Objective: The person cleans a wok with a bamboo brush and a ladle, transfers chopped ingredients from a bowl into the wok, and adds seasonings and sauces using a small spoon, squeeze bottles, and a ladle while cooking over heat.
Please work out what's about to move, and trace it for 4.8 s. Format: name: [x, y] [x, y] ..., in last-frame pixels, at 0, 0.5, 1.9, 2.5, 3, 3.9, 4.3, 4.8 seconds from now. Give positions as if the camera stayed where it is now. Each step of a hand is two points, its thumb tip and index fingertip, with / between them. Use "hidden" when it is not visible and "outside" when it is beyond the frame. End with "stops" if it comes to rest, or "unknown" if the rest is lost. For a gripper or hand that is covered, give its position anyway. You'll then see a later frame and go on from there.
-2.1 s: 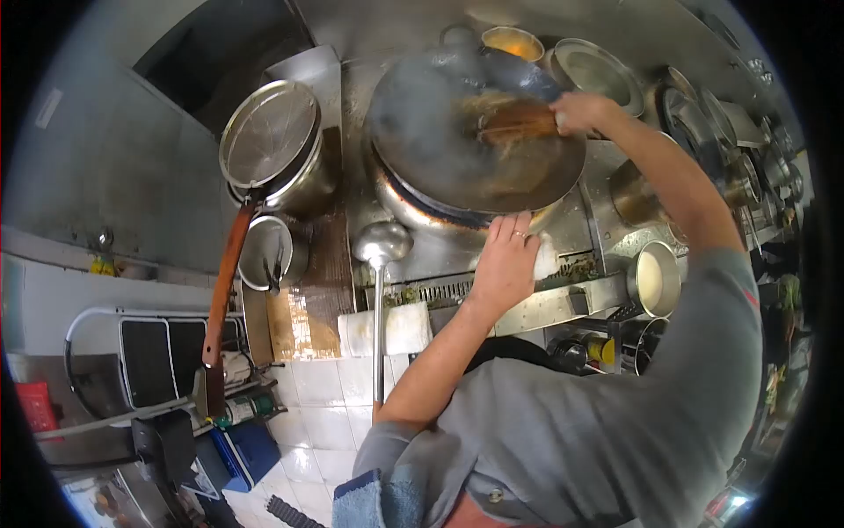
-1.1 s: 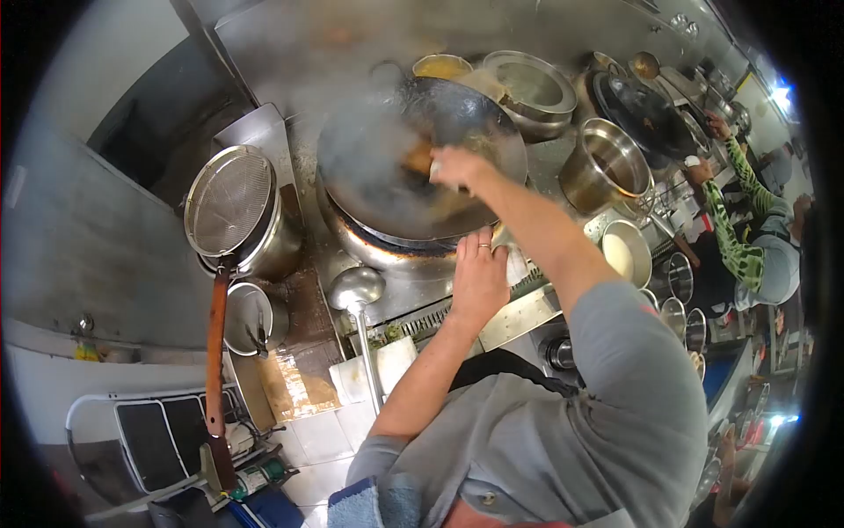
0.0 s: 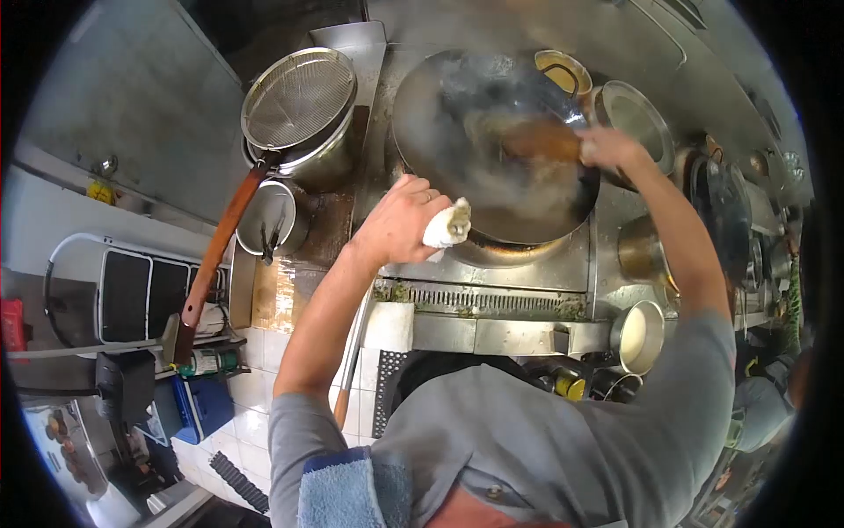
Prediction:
large black wok: [494, 148] [499, 148] [494, 146] [495, 146] [482, 123] [508, 113] [547, 121] [514, 122]
bamboo wok brush: [551, 144] [471, 168] [509, 114] [504, 127] [520, 226] [608, 185] [562, 252] [623, 178]
rolled white cloth: [447, 224] [477, 232] [438, 199] [434, 201] [443, 248] [440, 352] [441, 332] [471, 314]
left hand: [441, 238]/[446, 214] [455, 241]/[456, 215] [434, 171]/[430, 187] [433, 181]/[431, 187] [432, 211]/[435, 207] [474, 288]/[443, 269] [481, 295]/[450, 266] [469, 286]/[445, 264]
right hand: [570, 158]/[557, 130] [501, 195]/[497, 160] [535, 161]/[532, 137] [528, 157]/[530, 136] [535, 290]/[561, 255] [600, 241]/[618, 209] [609, 295]/[596, 245] [634, 283]/[621, 232]

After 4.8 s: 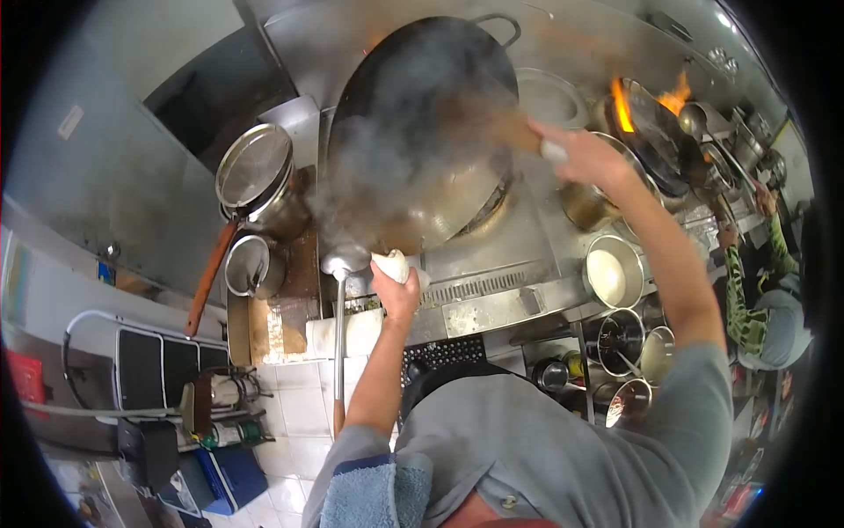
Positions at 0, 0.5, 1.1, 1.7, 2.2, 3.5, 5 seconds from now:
large black wok: [422, 135] [420, 127] [424, 153] stops
bamboo wok brush: [512, 132] [492, 224] [541, 248] stops
rolled white cloth: [393, 267] [402, 247] [431, 224] [279, 470] [277, 330] stops
long steel ladle with wooden handle: [340, 337] [340, 337] [340, 337] [373, 338] [605, 243] [538, 193] outside
left hand: [409, 266]/[383, 253] [414, 244]/[389, 233] [423, 209]/[437, 212] [279, 459]/[279, 455] [287, 331]/[272, 324] [524, 358]/[525, 349] outside
right hand: [552, 205]/[520, 171] [553, 246]/[530, 205] [473, 350]/[473, 326] [361, 386]/[365, 385] [596, 341]/[601, 302] [558, 221]/[547, 201] outside

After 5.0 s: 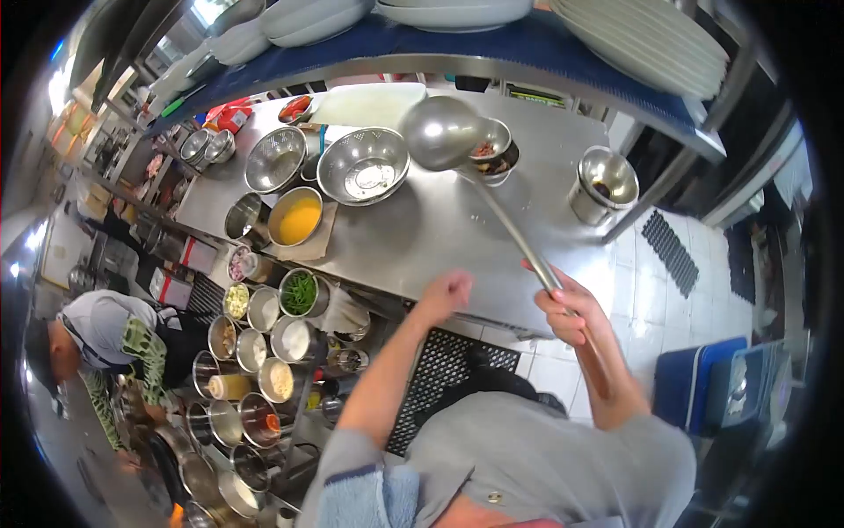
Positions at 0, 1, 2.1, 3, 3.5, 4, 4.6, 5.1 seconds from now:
long steel ladle with wooden handle: [512, 231] [268, 394] [192, 384] [190, 355] [196, 354] [191, 375] outside outside
small steel bowl: [488, 139] [275, 443] [293, 516] [302, 515] [306, 517] outside outside outside
left hand: [467, 283]/[467, 286] [312, 432]/[306, 423] [338, 522]/[332, 521] [346, 524]/[341, 525] [349, 526]/[343, 527] outside outside outside
right hand: [556, 293]/[528, 269] [350, 358]/[332, 365] [203, 366]/[206, 363] [206, 338]/[208, 338] [213, 344]/[212, 344] [201, 339]/[202, 350] outside outside

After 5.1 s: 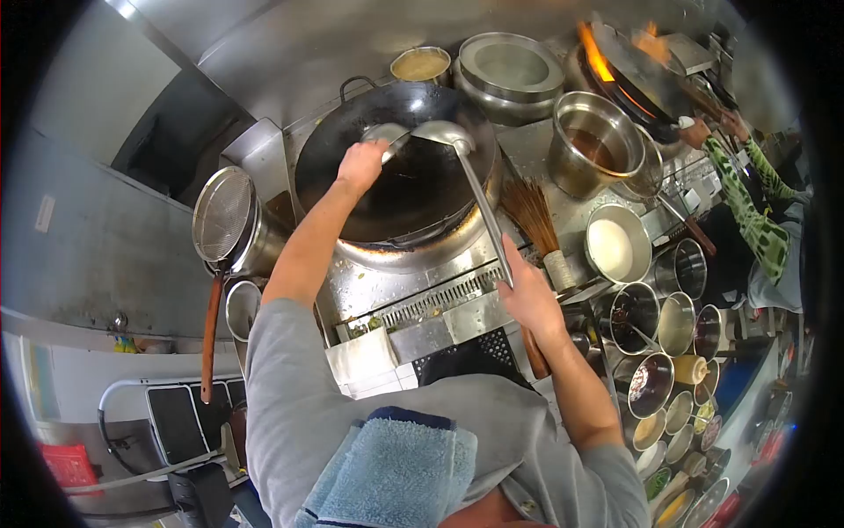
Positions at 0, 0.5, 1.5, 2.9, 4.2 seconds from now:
long steel ladle with wooden handle: [488, 224] [488, 227] [571, 93] [508, 200] [532, 178]
small steel bowl: [385, 140] [379, 124] [327, 171] [384, 165] [331, 171]
left hand: [375, 151]/[378, 148] [370, 148]/[375, 144] [307, 216]/[301, 208] [377, 172]/[376, 170] [317, 188]/[317, 184]
right hand: [502, 285]/[509, 237] [498, 290]/[509, 238] [565, 106]/[569, 107] [533, 219]/[511, 205] [563, 199]/[539, 186]

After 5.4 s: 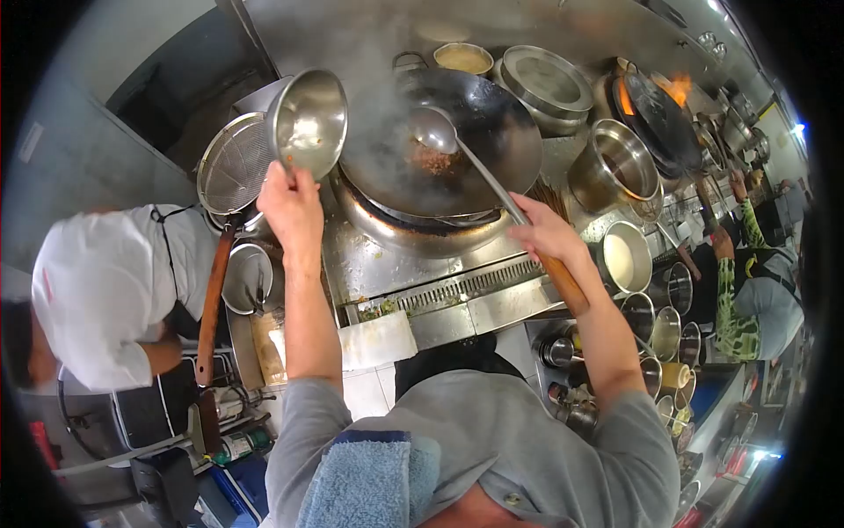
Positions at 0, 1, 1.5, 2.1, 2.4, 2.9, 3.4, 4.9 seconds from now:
small steel bowl: [309, 125] [674, 388] outside outside stops
small metal spoon: hidden [684, 411] [684, 411] [689, 405] [676, 385] [680, 390] [680, 388] [721, 366]
left hand: [302, 165]/[299, 182] [611, 334]/[613, 312] outside [443, 377]/[439, 377] [452, 384]/[449, 383] [476, 364]/[476, 361] [447, 411]/[446, 409] [462, 391]/[460, 389]
right hand: [511, 234]/[508, 195] outside outside [685, 427]/[687, 419] [685, 395]/[683, 395] [688, 400]/[685, 400] [682, 399]/[680, 398] [720, 382]/[722, 376]

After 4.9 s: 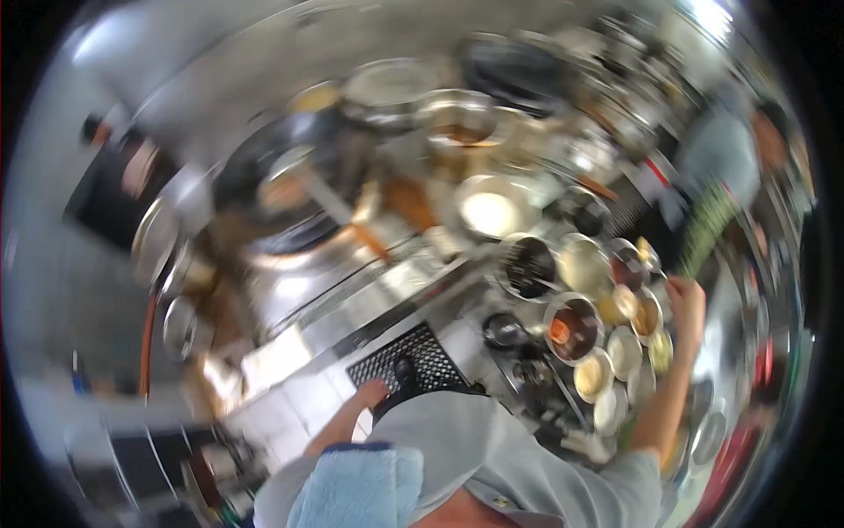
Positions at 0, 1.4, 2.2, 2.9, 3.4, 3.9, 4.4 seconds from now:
long steel ladle with wooden handle: [330, 202] [330, 202] [307, 198] [308, 197] [324, 209] [338, 209] [345, 197]
small metal spoon: [654, 265] [658, 319] hidden hidden hidden [651, 325] hidden
left hand: [391, 392]/[391, 392] [450, 367]/[452, 360] [304, 267]/[298, 245] [308, 251]/[292, 227] [304, 219]/[301, 229] [301, 222]/[297, 229] [299, 230]/[297, 231]
right hand: [667, 285]/[668, 277] [661, 316]/[663, 314] [315, 223]/[314, 215] [317, 218]/[314, 212] [327, 239]/[329, 229] [339, 258]/[339, 244] [340, 231]/[344, 226]

